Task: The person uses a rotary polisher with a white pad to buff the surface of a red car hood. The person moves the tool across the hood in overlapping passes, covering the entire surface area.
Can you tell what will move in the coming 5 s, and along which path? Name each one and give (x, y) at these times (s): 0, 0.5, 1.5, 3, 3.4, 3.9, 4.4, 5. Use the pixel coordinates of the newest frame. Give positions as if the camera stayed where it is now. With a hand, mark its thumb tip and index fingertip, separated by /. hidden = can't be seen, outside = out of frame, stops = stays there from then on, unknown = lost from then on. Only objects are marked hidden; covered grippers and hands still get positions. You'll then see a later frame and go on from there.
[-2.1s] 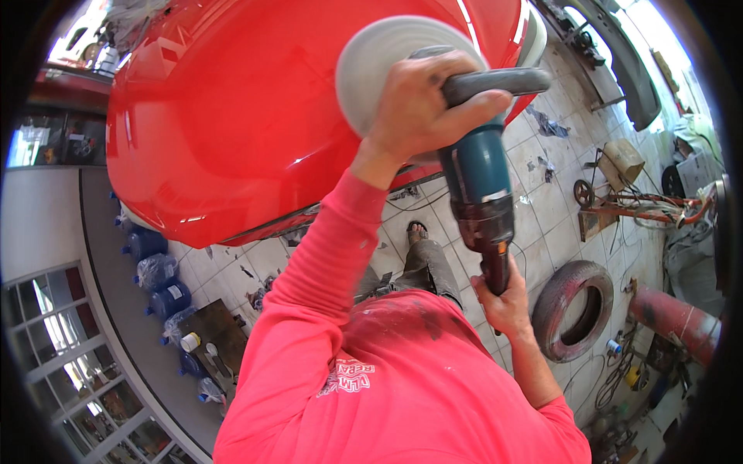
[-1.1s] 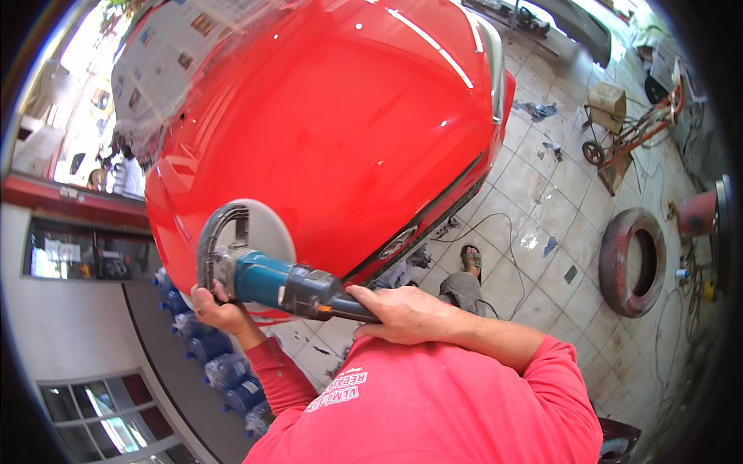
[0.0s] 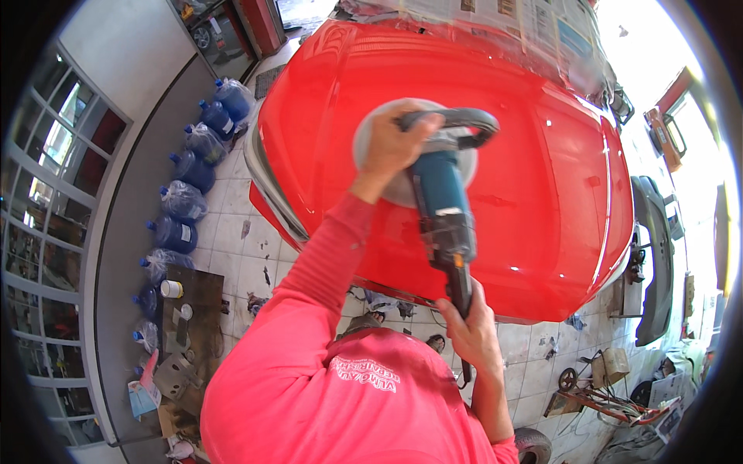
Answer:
teal rotary polisher with white pad: (439, 186) (407, 155) (586, 176) (605, 135) (615, 178) (613, 193) (564, 323) (573, 409)
left hand: (438, 118)/(433, 120) (374, 83)/(370, 88) (610, 141)/(593, 131) (592, 85)/(594, 80) (596, 120)/(616, 122) (614, 134)/(593, 135) (593, 281)/(577, 281) (602, 401)/(597, 396)
right hand: (439, 303)/(461, 276) (423, 287)/(453, 237) (553, 263)/(574, 242) (617, 192)/(610, 194) (621, 245)/(615, 238) (607, 265)/(602, 258) (523, 379)/(509, 372) (531, 440)/(526, 431)

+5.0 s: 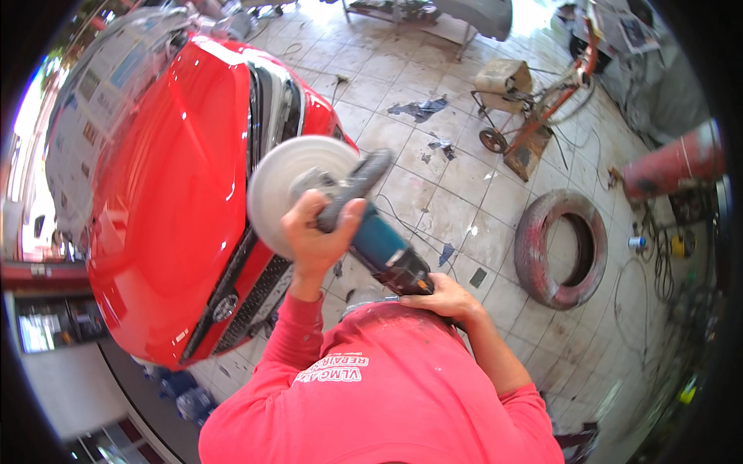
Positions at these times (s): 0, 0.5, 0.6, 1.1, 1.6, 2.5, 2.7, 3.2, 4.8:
teal rotary polisher with white pad: (374, 238) (447, 187) (447, 160) (447, 73) (414, 26) outside outside outside (311, 16)
left hand: (357, 202)/(329, 217) (461, 136)/(429, 138) (457, 107)/(428, 109) (446, 16)/(424, 19) outside outside outside outside (306, 15)/(306, 24)
right hand: (402, 304)/(406, 291) (459, 251)/(461, 242) (462, 226)/(464, 220) (485, 118)/(478, 124) (480, 30)/(469, 56) outside outside outside (310, 21)/(312, 21)

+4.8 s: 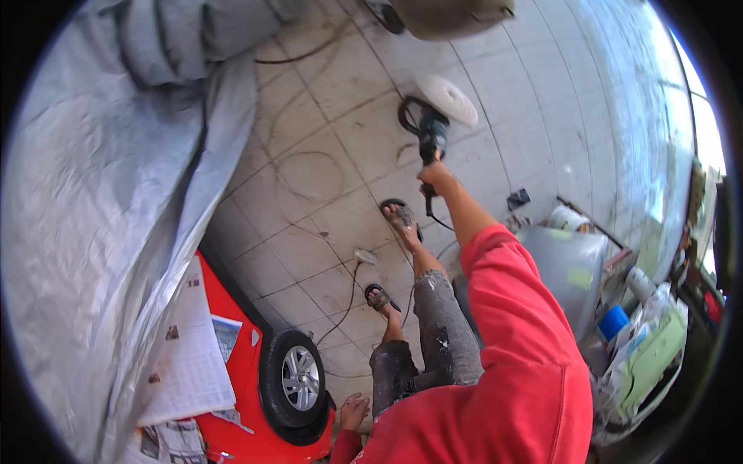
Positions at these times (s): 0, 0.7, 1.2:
teal rotary polisher with white pad: (433, 130) (434, 145) (448, 149)
left hand: (365, 397)/(358, 391) (324, 331)/(320, 323) (360, 355)/(354, 349)
right hand: (415, 176)/(420, 175) (414, 190)/(428, 188) (436, 206)/(449, 211)

